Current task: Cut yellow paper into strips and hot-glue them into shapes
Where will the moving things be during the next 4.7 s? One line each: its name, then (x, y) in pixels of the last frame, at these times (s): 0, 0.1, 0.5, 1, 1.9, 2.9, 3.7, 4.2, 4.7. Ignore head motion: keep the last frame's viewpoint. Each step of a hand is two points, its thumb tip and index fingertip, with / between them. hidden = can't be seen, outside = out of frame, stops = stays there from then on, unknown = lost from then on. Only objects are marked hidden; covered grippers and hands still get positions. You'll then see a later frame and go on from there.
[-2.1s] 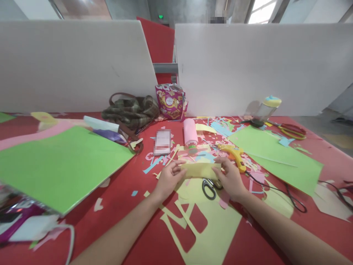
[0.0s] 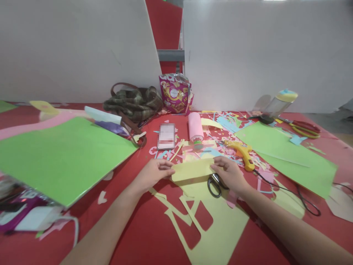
yellow paper strip: (192, 171) (192, 171) (193, 170) (193, 168) (191, 167) (190, 171) (193, 174) (194, 197) (203, 192)
left hand: (176, 172)/(175, 169) (176, 172)/(176, 169) (176, 172)/(176, 168) (175, 170)/(173, 168) (172, 167)/(175, 168) (173, 170)/(175, 171) (181, 182)/(180, 180) (204, 182)/(204, 185) (209, 178)/(210, 182)
right hand: (212, 165)/(211, 164) (212, 166)/(212, 165) (212, 165)/(212, 165) (217, 161)/(216, 163) (217, 170)/(210, 172) (209, 173)/(205, 169) (212, 166)/(211, 166) (211, 170)/(207, 167) (214, 168)/(209, 160)

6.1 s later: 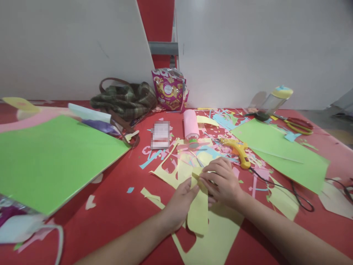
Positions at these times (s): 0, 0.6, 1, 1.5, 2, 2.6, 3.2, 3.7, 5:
yellow paper strip: (199, 205) (198, 204) (198, 204) (199, 202) (198, 200) (201, 200) (198, 203) (199, 205) (200, 194)
left hand: (201, 183)/(205, 180) (204, 184)/(206, 183) (205, 184)/(206, 182) (206, 185)/(207, 184) (203, 183)/(201, 174) (205, 187)/(202, 176) (201, 182)/(199, 188) (200, 181)/(198, 188) (205, 184)/(214, 190)
right hand: (203, 178)/(202, 178) (206, 172)/(204, 171) (206, 172)/(203, 172) (206, 173)/(204, 174) (207, 171)/(202, 170) (206, 172)/(203, 177) (203, 180)/(202, 186) (202, 180)/(202, 187) (209, 168)/(210, 176)

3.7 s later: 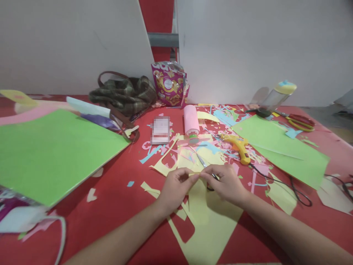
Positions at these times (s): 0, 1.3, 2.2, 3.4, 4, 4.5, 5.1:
yellow paper strip: (198, 199) (199, 188) (200, 181) (197, 197) (197, 196) (197, 196) (196, 199)
left hand: (199, 176)/(198, 182) (205, 178)/(214, 184) (201, 178)/(199, 181) (195, 176)/(188, 189) (193, 176)/(197, 182) (195, 176)/(196, 185) (198, 175)/(197, 177)
right hand: (202, 174)/(202, 181) (209, 163)/(210, 170) (209, 159)/(210, 165) (203, 168)/(204, 179) (202, 172)/(198, 174) (203, 173)/(201, 175) (202, 175)/(199, 179)

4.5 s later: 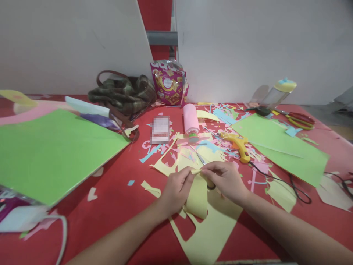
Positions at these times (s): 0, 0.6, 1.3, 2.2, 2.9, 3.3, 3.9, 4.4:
yellow paper strip: (197, 194) (196, 197) (196, 198) (198, 196) (199, 196) (198, 186) (195, 192) (193, 191)
left hand: (194, 174)/(196, 183) (198, 174)/(197, 176) (197, 174)/(199, 176) (195, 169)/(198, 173) (195, 169)/(200, 172) (198, 173)/(199, 181) stops
right hand: (202, 172)/(201, 174) (202, 174)/(199, 177) (202, 173)/(200, 178) (205, 169)/(204, 176) (204, 171)/(202, 177) (211, 163)/(208, 168) (206, 168)/(205, 173) (205, 170)/(203, 160)

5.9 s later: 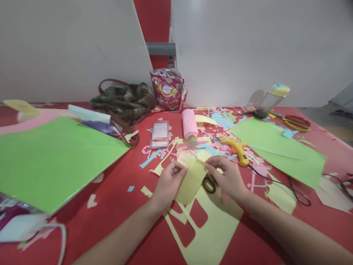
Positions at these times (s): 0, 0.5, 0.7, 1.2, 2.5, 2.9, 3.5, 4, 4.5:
yellow paper strip: (184, 180) (174, 183) (173, 187) (175, 183) (173, 170) (177, 170) (179, 172) stops
yellow hot glue gun: (237, 146) (237, 146) (237, 146) (239, 145) (233, 145) (231, 157) (223, 169) stops
left hand: (188, 168)/(184, 173) (181, 163)/(181, 164) (182, 162)/(185, 167) (184, 169)/(185, 174) (177, 164)/(182, 161) (180, 167)/(183, 158) (180, 171)/(185, 158) stops
right hand: (208, 166)/(207, 165) (213, 158)/(211, 159) (228, 151)/(229, 150) (238, 152)/(242, 153) (224, 161)/(222, 158) (222, 175)/(219, 173) (216, 183)/(215, 187) (214, 184)/(215, 190) (215, 182)/(216, 185)

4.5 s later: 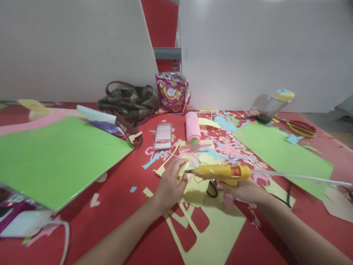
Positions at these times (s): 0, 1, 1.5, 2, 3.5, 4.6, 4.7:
yellow paper strip: (181, 175) (182, 175) (181, 176) (182, 175) (186, 179) (181, 185) (180, 185)
yellow paper strip: (197, 188) (197, 188) (197, 188) (197, 188) (195, 189) (209, 189) (209, 189)
yellow hot glue gun: (225, 173) (225, 169) (226, 164) (242, 145) (238, 152) stops
left hand: (184, 173)/(188, 161) (186, 173)/(188, 160) (185, 172)/(184, 157) (186, 174)/(186, 161) (192, 173)/(200, 173) (186, 173)/(193, 174) (185, 173)/(193, 175)
right hand: (218, 186)/(218, 190) (218, 182)/(218, 184) (220, 176)/(221, 179) (235, 151)/(238, 156) (212, 169)/(212, 173) (218, 179)/(214, 171) (218, 179)/(214, 172)

